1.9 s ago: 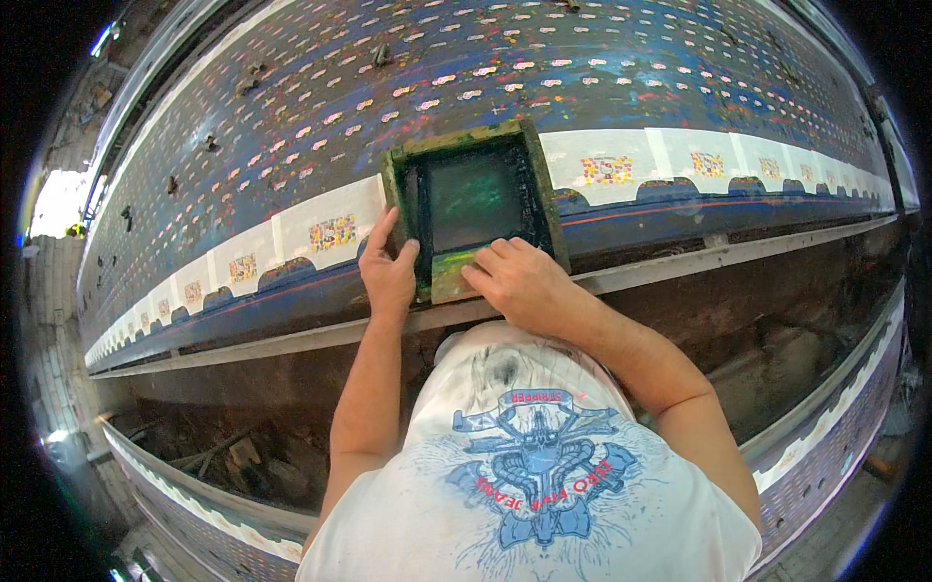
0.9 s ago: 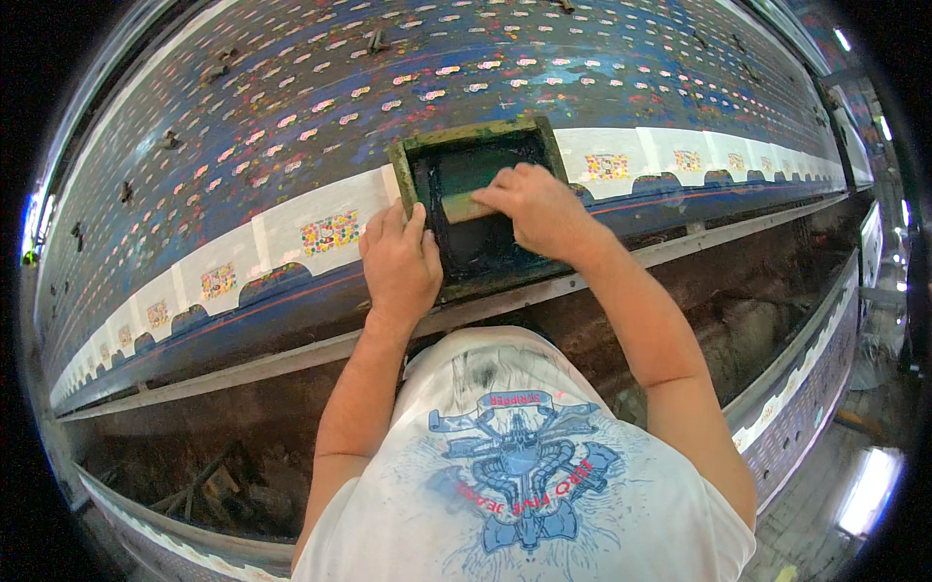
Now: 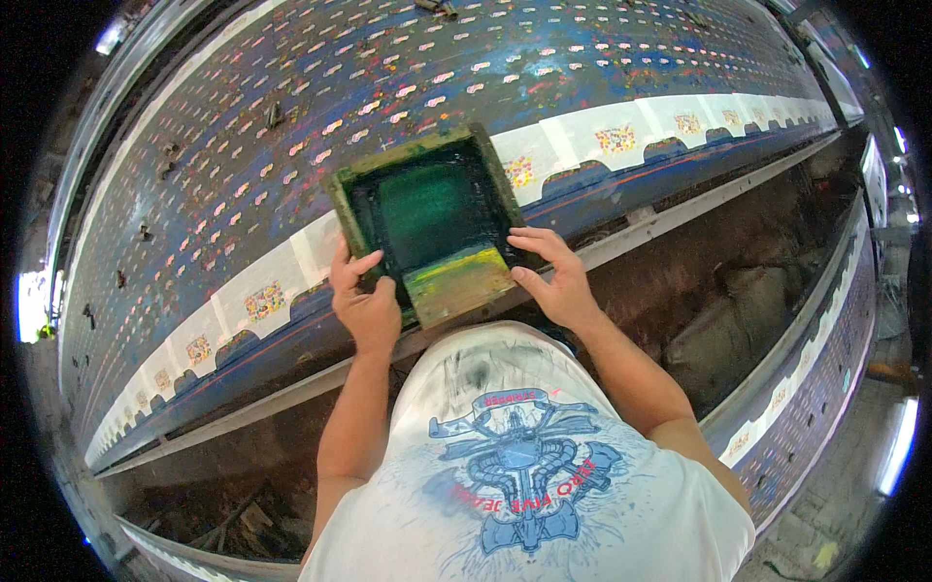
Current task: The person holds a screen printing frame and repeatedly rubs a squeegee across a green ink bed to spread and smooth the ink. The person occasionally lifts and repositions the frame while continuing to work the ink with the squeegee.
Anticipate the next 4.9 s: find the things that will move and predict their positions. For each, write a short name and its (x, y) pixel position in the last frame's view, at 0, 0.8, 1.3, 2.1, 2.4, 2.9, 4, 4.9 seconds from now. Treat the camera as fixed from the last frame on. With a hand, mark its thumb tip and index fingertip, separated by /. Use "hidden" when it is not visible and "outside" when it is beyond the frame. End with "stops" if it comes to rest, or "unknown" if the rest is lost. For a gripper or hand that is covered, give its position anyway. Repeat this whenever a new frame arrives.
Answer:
wooden screen printing frame: (430, 223) (508, 192) (500, 194) (519, 196) (513, 189) (514, 191) (618, 156) (604, 158)
paint-stained wooden squeegee: (459, 285) (543, 246) (540, 245) (512, 178) (536, 233) (551, 244) (653, 200) (646, 187)
left hand: (381, 278)/(378, 254) (452, 248)/(445, 232) (454, 247)/(449, 235) (466, 235)/(460, 216) (467, 229)/(459, 204) (466, 241)/(465, 213) (569, 199)/(564, 181) (570, 197)/(570, 193)
right hand: (514, 272)/(513, 239) (592, 251)/(588, 224) (554, 258)/(535, 243) (541, 174)/(509, 168) (567, 241)/(534, 226) (594, 232)/(590, 204) (686, 205)/(684, 184) (660, 191)/(648, 187)

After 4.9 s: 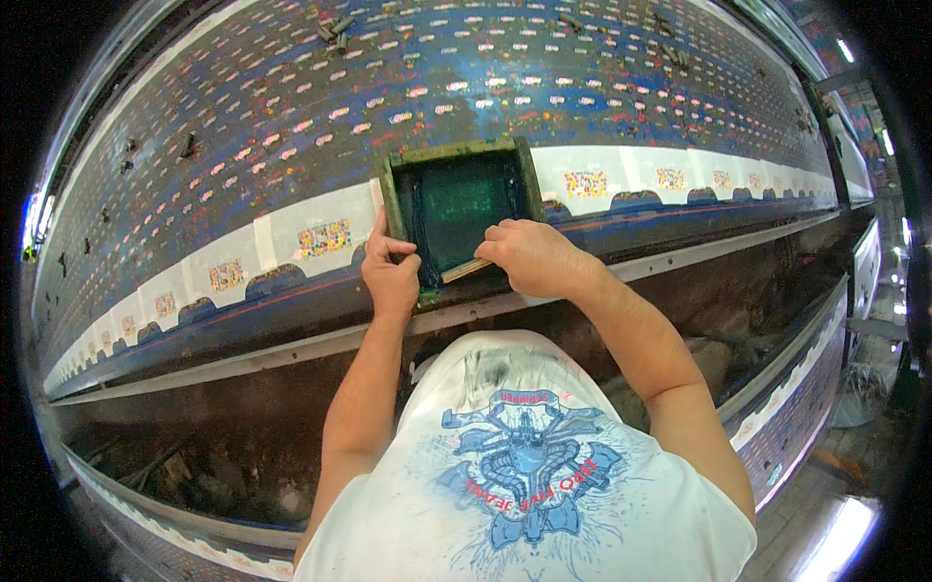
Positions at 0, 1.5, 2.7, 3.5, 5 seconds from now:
wooden screen printing frame: (462, 218) (465, 216) (573, 201) (574, 201) (594, 198)
paint-stained wooden squeegee: (479, 263) (483, 279) (610, 252) (603, 237) (610, 251)
left hand: (411, 258)/(407, 255) (409, 253)/(406, 254) (526, 229)/(526, 226) (532, 227)/(532, 227) (542, 226)/(545, 227)
right hand: (503, 268)/(490, 262) (517, 282)/(522, 252) (625, 269)/(625, 248) (618, 240)/(603, 234) (641, 249)/(646, 224)

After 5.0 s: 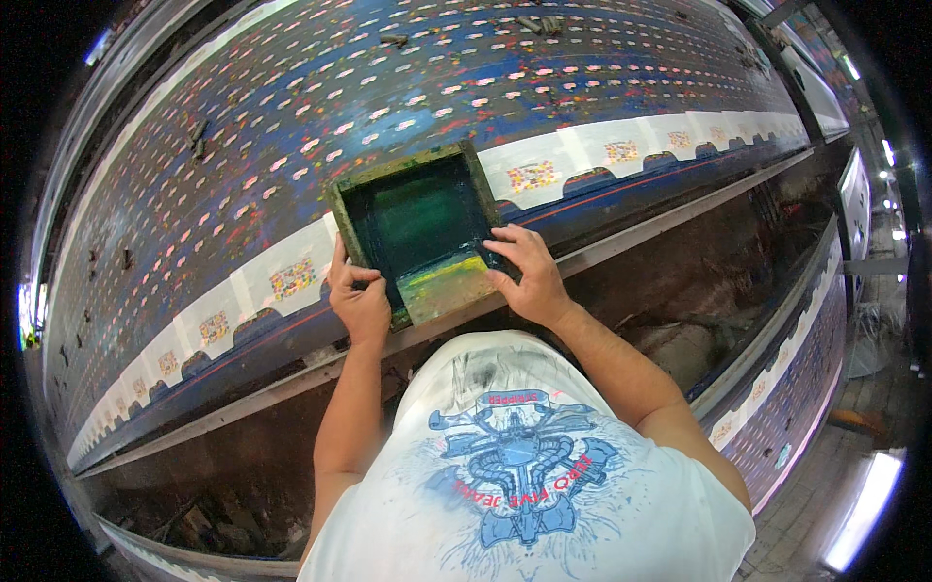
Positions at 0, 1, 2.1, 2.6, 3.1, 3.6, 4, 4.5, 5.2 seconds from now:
wooden screen printing frame: (419, 233) (525, 193) (535, 191) (537, 192) (546, 184) (616, 168) (621, 165) (612, 170) (612, 170)
paint-stained wooden squeegee: (446, 288) (570, 236) (530, 152) (561, 225) (578, 235) (644, 207) (649, 205) (648, 206) (616, 147)
left hand: (377, 276)/(375, 279) (485, 235)/(480, 234) (496, 228)/(498, 228) (498, 229)/(501, 230) (503, 224)/(505, 225) (578, 197)/(580, 197) stops
right hand: (490, 275)/(488, 245) (591, 256)/(586, 232) (549, 154)/(526, 148) (574, 231)/(554, 219) (605, 227)/(606, 200) (669, 199)/(666, 181) (675, 201)/(673, 182) (662, 216)/(652, 204) (635, 146)/(622, 144)

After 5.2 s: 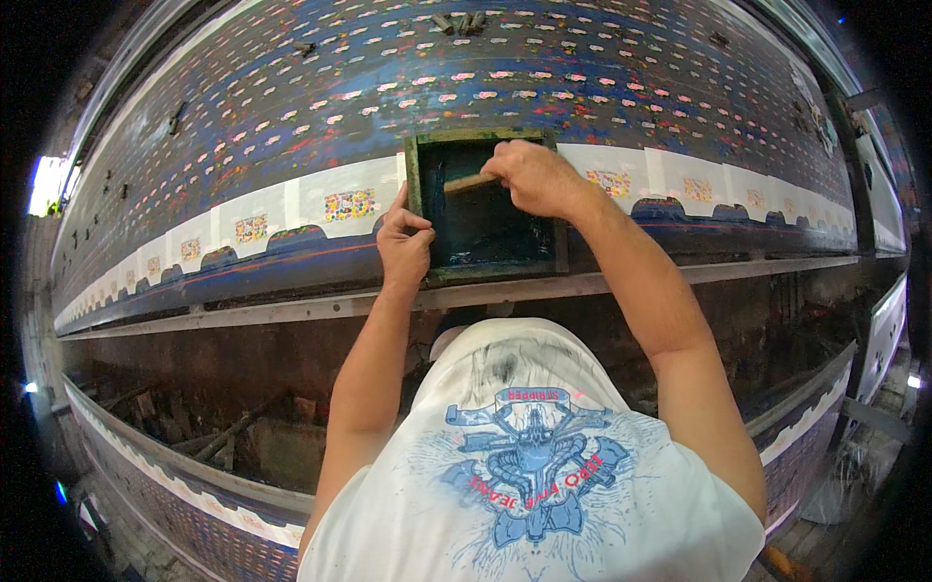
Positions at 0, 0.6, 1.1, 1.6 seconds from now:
wooden screen printing frame: (485, 207) (485, 209) (489, 207) (509, 199)
paint-stained wooden squeegee: (482, 179) (481, 206) (487, 265) (515, 264)
left hand: (429, 232)/(424, 230) (431, 236)/(431, 235) (434, 233)/(433, 233) (450, 229)/(450, 229)
right hand: (510, 181)/(491, 177) (505, 213)/(483, 200) (503, 281)/(487, 256) (569, 263)/(578, 232)

